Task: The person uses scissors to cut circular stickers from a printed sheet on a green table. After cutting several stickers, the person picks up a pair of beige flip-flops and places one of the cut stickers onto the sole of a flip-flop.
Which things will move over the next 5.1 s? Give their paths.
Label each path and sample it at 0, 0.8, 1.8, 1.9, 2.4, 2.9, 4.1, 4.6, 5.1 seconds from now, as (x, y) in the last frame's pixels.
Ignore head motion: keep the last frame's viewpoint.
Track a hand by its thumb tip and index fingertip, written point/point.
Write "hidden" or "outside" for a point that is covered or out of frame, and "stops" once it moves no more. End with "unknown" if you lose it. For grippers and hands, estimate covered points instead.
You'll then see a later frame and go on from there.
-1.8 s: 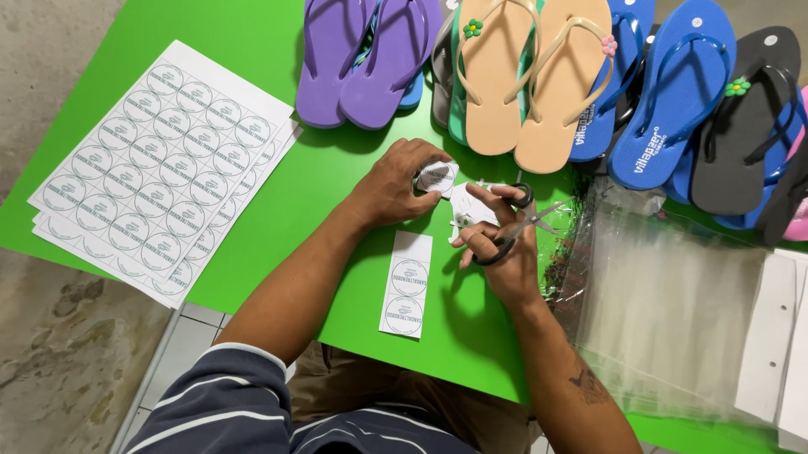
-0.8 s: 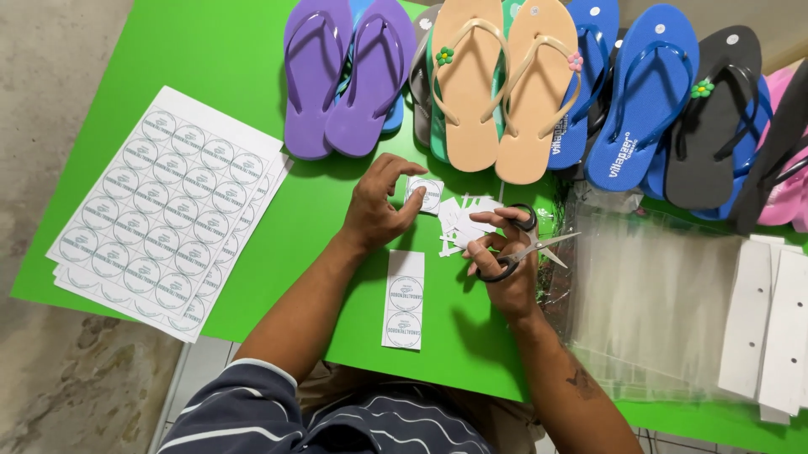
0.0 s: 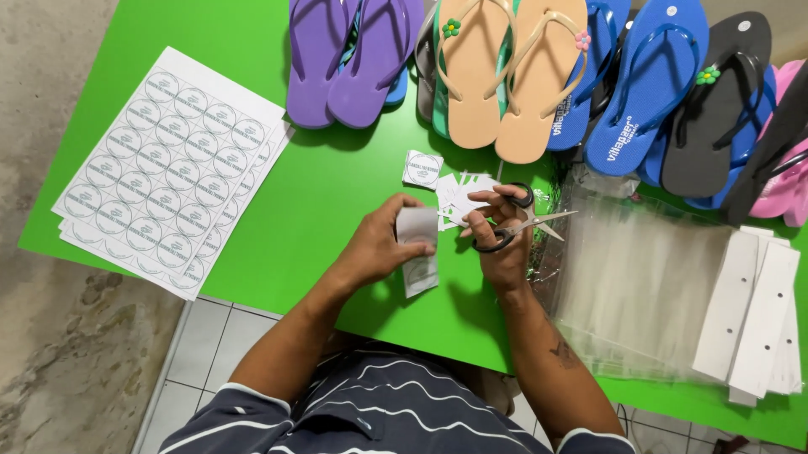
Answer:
black-handled scissors: (520, 222) (521, 210) (525, 211) (525, 212) (543, 217) (542, 215) (459, 237) stops
white printed sticker paper piece: (418, 250) (438, 185) (449, 227) (447, 223) (465, 195) (462, 190) (435, 186) stops
left hand: (430, 255)/(423, 216) (449, 191)/(444, 194) (457, 214)/(453, 213) (447, 199)/(444, 195) (466, 214)/(459, 212) (467, 201)/(459, 204) (450, 191)/(449, 187) stops
right hand: (472, 212)/(495, 189) (468, 208)/(495, 188) (480, 208)/(507, 192) (481, 207)/(508, 192) (504, 202)/(531, 195) (501, 203)/(528, 193) (448, 238)/(445, 263) (452, 234)/(447, 263) (451, 231)/(448, 264)

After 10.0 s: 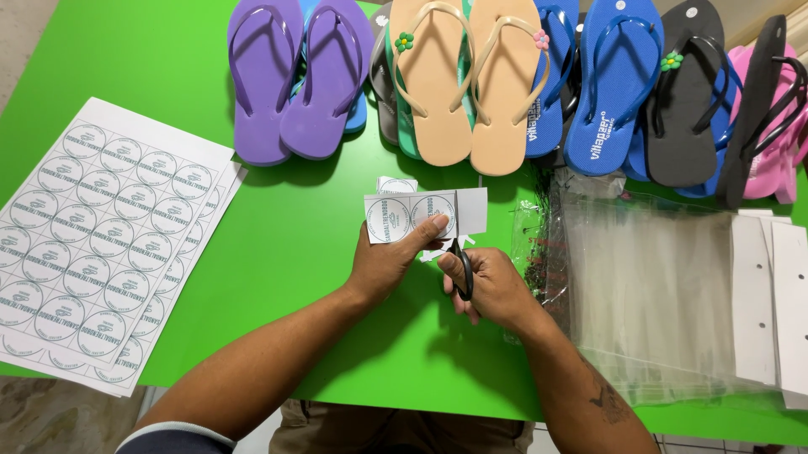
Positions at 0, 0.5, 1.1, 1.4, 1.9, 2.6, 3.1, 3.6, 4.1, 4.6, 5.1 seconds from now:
black-handled scissors: (457, 247) (460, 246) (458, 246) (458, 246) (514, 225) (550, 230) (447, 260) (440, 267) stops
white printed sticker paper piece: (425, 216) (429, 217) (427, 217) (425, 217) (400, 210) (448, 221) (402, 182) (427, 210) stops
left hand: (448, 220)/(435, 208) (449, 224)/(438, 210) (449, 222)/(440, 212) (448, 221)/(439, 211) (436, 206)/(426, 216) (434, 210)/(425, 220) (386, 175)/(387, 191) (419, 194)/(413, 211) stops
right hand: (440, 252)/(447, 291) (440, 250)/(448, 290) (439, 250)/(449, 290) (438, 252)/(451, 292) (484, 216)/(470, 230) (498, 211)/(516, 204) (441, 266)/(437, 303) (427, 274)/(429, 307) stops

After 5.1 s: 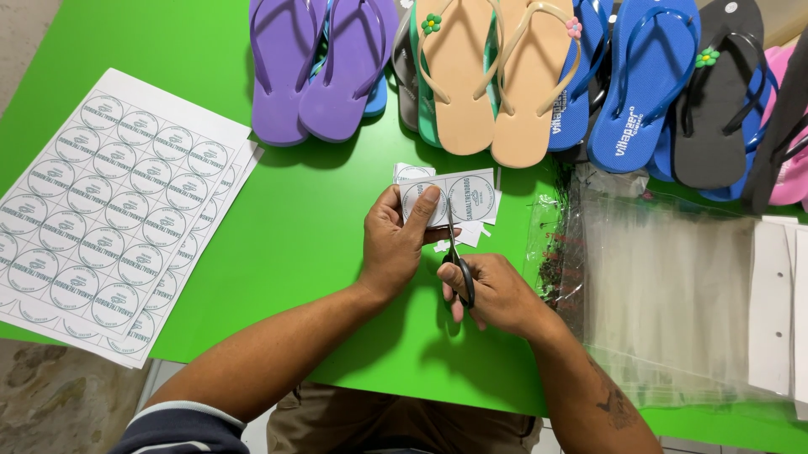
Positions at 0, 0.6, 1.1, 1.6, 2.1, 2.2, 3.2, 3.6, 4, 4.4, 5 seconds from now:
black-handled scissors: (453, 256) (452, 253) (455, 253) (458, 252) (457, 251) (457, 251) (463, 246) (462, 244) (459, 247) (453, 258) (561, 223)
white printed sticker paper piece: (447, 198) (444, 196) (447, 200) (453, 202) (451, 201) (452, 201) (461, 212) (459, 211) (456, 213) (444, 172) (484, 222)
small square logo sticker: hidden hidden hidden hidden hidden hidden hidden hidden hidden (399, 188) (440, 214)
left hand: (436, 185)/(429, 201) (434, 180)/(429, 196) (443, 183)/(436, 194) (444, 187)/(437, 199) (444, 186)/(437, 197) (444, 186)/(438, 196) (454, 193)/(443, 205) (454, 192)/(443, 205) (468, 207)/(443, 210) (426, 173)/(410, 174) (463, 215)/(454, 209)
right hand: (438, 260)/(447, 298) (435, 261)/(450, 299) (437, 260)/(448, 297) (441, 255)/(450, 294) (437, 257)/(451, 295) (436, 256)/(452, 295) (444, 251)/(454, 291) (442, 252)/(456, 291) (436, 254)/(455, 295) (435, 271)/(455, 299) (497, 216)/(529, 198)

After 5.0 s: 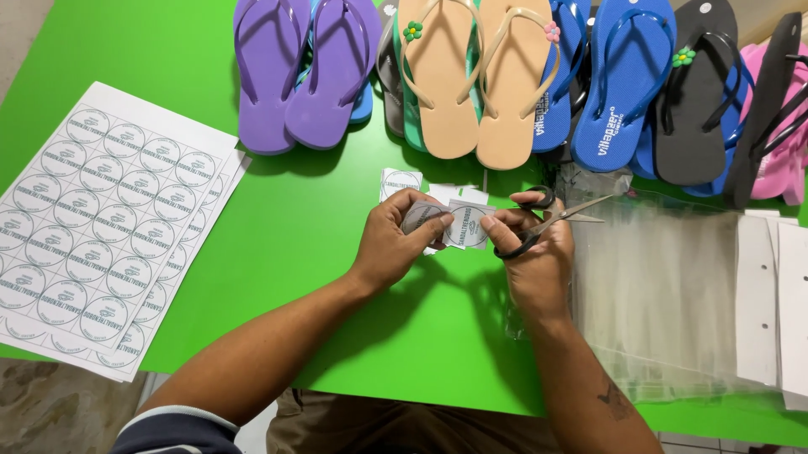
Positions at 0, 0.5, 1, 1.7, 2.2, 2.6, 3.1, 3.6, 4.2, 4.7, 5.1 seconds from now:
black-handled scissors: (545, 222) (556, 220) (535, 227) (482, 227) (453, 254) stops
white printed sticker paper piece: (470, 223) (486, 200) (459, 216) (431, 183) (431, 189) (434, 192) (434, 192) (432, 190) (430, 188) (424, 192) (427, 203)
small square logo sticker: (425, 217) (434, 265) (428, 284) stops
left hand: (448, 217)/(440, 211) (440, 277)/(427, 264) (458, 225)/(437, 232) (433, 190)/(427, 200) (432, 194)/(420, 208) (435, 197)/(422, 210) (434, 197)/(423, 210) (434, 195)/(422, 208) (432, 194)/(419, 206) (432, 185)/(424, 195) (436, 196)/(427, 204)
right hand: (482, 217)/(514, 199) (495, 215)/(525, 199) (475, 222)/(502, 205) (467, 231)/(456, 258) (443, 256)/(440, 292) (445, 253)/(443, 293) (445, 250)/(442, 293) (442, 248)/(443, 293) (436, 250)/(445, 294) stops

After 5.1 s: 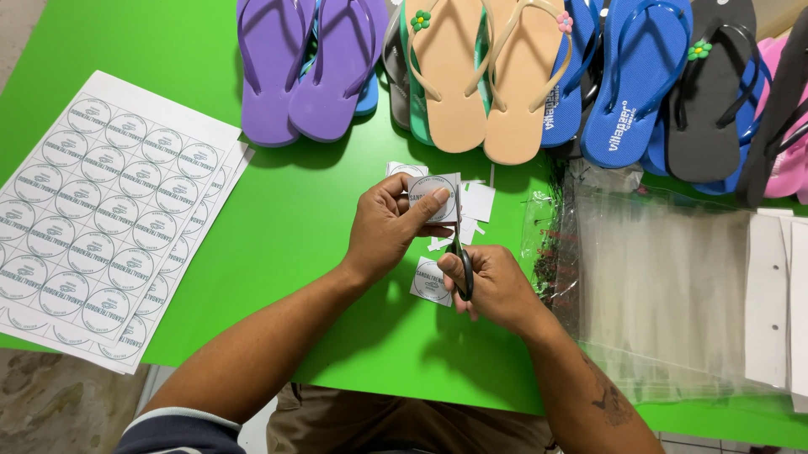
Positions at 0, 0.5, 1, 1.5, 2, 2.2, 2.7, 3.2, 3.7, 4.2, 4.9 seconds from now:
black-handled scissors: (458, 247) (459, 247) (458, 245) (455, 244) (460, 244) (460, 244) (460, 242) (461, 237) (519, 219) (555, 225) (557, 230)
white printed sticker paper piece: (433, 198) (434, 198) (433, 198) (430, 200) (435, 210) (435, 210) (434, 209) (436, 207) (449, 197) (465, 195) (398, 143)
left hand: (443, 191)/(433, 199) (445, 193)/(435, 199) (444, 191)/(435, 197) (443, 188)/(435, 194) (448, 200)/(440, 205) (447, 199)/(440, 205) (448, 198)/(439, 205) (446, 196)/(439, 204) (425, 187)/(444, 194) (453, 198)/(448, 200) (409, 158)/(398, 161)
right hand: (439, 251)/(449, 291) (441, 251)/(450, 291) (439, 251)/(452, 291) (435, 254)/(450, 292) (441, 248)/(448, 288) (441, 248)/(450, 288) (437, 249)/(451, 291) (436, 247)/(452, 288) (483, 210)/(476, 219) (491, 212)/(517, 201) (496, 215)/(521, 205)

